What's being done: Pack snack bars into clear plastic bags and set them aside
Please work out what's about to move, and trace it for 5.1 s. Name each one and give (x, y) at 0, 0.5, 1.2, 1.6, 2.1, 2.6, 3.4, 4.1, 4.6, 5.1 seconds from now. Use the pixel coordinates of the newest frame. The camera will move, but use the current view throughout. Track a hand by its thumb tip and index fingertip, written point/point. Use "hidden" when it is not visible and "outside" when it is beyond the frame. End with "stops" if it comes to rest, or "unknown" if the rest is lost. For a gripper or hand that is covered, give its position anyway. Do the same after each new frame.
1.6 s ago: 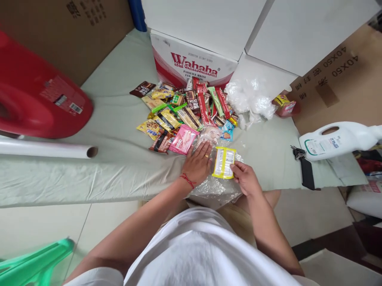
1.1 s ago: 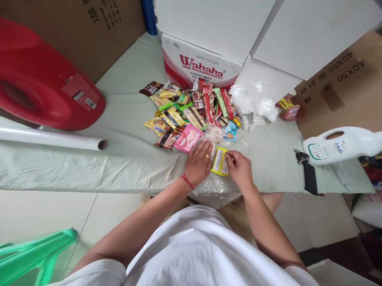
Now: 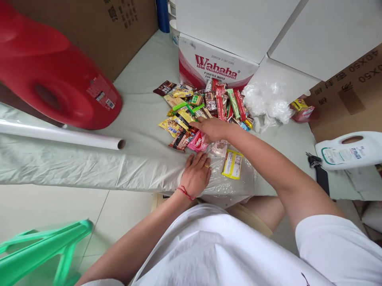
yellow wafer packet: (232, 164) (232, 164) (232, 164) (232, 164) hidden hidden hidden hidden (246, 155) (244, 156)
pink wafer packet: (198, 141) (249, 131) (233, 165) (236, 170) (236, 170) (236, 170) (238, 169) (231, 163) (233, 165) (235, 163)
clear plastic bag: (230, 181) (230, 181) (225, 176) (237, 180) (245, 179) (244, 177) (240, 178) (235, 168) (235, 164) (238, 166)
left hand: (210, 169)/(211, 160) (205, 160)/(203, 150) (212, 154)/(207, 157) (231, 156)/(225, 155) (246, 164)/(247, 167) (243, 168)/(243, 160) (240, 179)/(244, 162) (239, 148)/(234, 134) (234, 146)/(235, 141) unknown
right hand: (207, 141)/(190, 126) (253, 136)/(253, 133) (239, 172)/(239, 170) (247, 175)/(249, 171) (265, 179)/(263, 176) (254, 166)/(254, 168) (243, 163)/(239, 152) (229, 162)/(228, 158) (222, 183)/(226, 164) (225, 184)/(224, 171)

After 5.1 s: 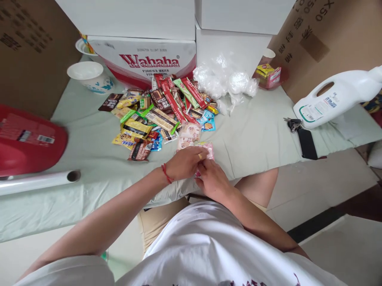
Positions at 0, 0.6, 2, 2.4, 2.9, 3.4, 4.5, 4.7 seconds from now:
pink wafer packet: (206, 155) (205, 162) (210, 163) (209, 162) (209, 161) (204, 163) (202, 158) (201, 158)
clear plastic bag: (206, 157) (210, 174) (215, 175) (216, 179) (214, 178) (204, 161) (202, 158) (201, 158)
right hand: (197, 180)/(194, 167) (215, 186)/(216, 167) (218, 192)/(222, 180) (217, 204)/(215, 205) (221, 178)/(225, 181) (206, 159)/(214, 161) (207, 162)/(203, 147) (209, 161)/(204, 146)

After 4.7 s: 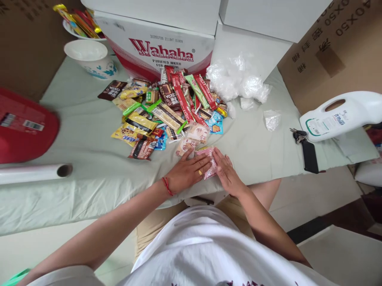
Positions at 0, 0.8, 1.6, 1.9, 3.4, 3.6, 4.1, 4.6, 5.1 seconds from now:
yellow wafer packet: (204, 149) (236, 161) (276, 92) (276, 79) stops
pink wafer packet: (207, 162) (228, 153) hidden hidden hidden hidden hidden hidden hidden
clear plastic bag: (207, 162) (235, 160) (276, 92) (276, 79) stops
clear plastic bag: (272, 120) (272, 120) (272, 120) (272, 120) (230, 165) (231, 166) (231, 164) (231, 150) (233, 156)
left hand: (203, 174)/(213, 166) (232, 148)/(233, 160) unknown
right hand: (217, 168)/(211, 151) (246, 159)/(240, 161) (285, 86)/(283, 90) (289, 85)/(286, 90) (236, 155)/(236, 151) (238, 153)/(238, 151) (235, 150)/(237, 145) (259, 148)/(262, 145) (237, 150)/(236, 150)

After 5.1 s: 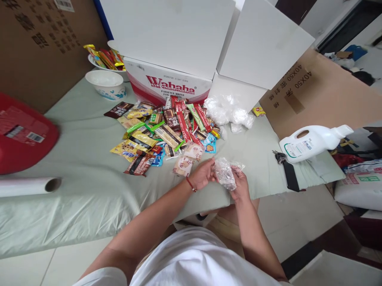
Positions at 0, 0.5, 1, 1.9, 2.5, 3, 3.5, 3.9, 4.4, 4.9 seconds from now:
clear plastic bag: (226, 173) (219, 181) (223, 176) (229, 178) (235, 177) (216, 189) (197, 184) (204, 180) (205, 177) (194, 197)
left hand: (217, 157)/(218, 166) (218, 163)/(214, 167) (213, 161)/(212, 164) (220, 166)/(216, 170) (219, 163)/(213, 168) (189, 168)/(185, 175) (163, 193)/(158, 193) (189, 209)/(188, 212) (198, 193)/(194, 200) (162, 198)/(156, 202)
right hand: (229, 168)/(229, 168) (225, 174)/(225, 174) (237, 174)/(232, 173) (240, 172)/(235, 172) (251, 175)/(245, 176) (254, 183)/(248, 187) (229, 169)/(229, 174) (232, 166)/(232, 168) (219, 187)/(217, 182) (227, 181)/(227, 182)

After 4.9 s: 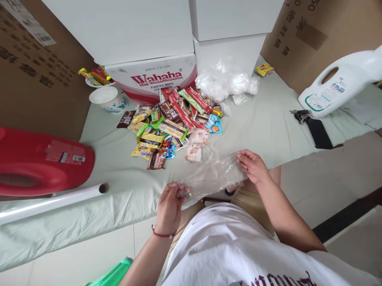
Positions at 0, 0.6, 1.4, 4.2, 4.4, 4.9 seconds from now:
clear plastic bag: (212, 176) (225, 171) (232, 163) (207, 169) stops
pair of beige pastry packets: (196, 145) (196, 145) (196, 145) (209, 150) (223, 165) (208, 154)
left hand: (179, 182)/(177, 187) (205, 151)/(206, 158) (201, 154)/(201, 158) (214, 160)/(212, 150) (196, 162)/(196, 157) (200, 179)/(184, 161)
right hand: (236, 155)/(238, 157) (249, 156)/(248, 157) (250, 139)/(249, 142) (201, 156)/(209, 137) (223, 165)/(228, 153) (207, 157)/(206, 145)

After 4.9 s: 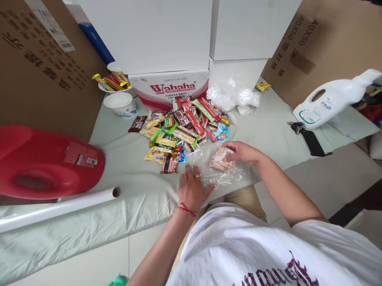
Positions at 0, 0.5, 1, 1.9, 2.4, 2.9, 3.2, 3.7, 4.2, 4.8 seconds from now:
clear plastic bag: (220, 172) (220, 172) (220, 172) (220, 172) (220, 172) (220, 172) (220, 169) (226, 164) (228, 163) (228, 160)
pair of beige pastry packets: (222, 159) (220, 163) (217, 162) (213, 161) (217, 165) (224, 164) stops
left hand: (212, 183)/(196, 166) (214, 193)/(201, 169) (210, 183)/(198, 168) (206, 183)/(193, 165) (205, 180)/(191, 164) (194, 186)/(195, 178) (190, 190)/(192, 185) (197, 170)/(198, 170) (202, 169)/(198, 171) (206, 161)/(200, 163)
right hand: (223, 161)/(219, 150) (221, 170)/(217, 154) (231, 168)/(231, 157) (212, 172)/(215, 151) (219, 174)/(214, 157) (237, 194)/(227, 189) (243, 187)/(237, 189) (253, 173)/(252, 175) (246, 182)/(244, 181) (245, 165)/(239, 161)

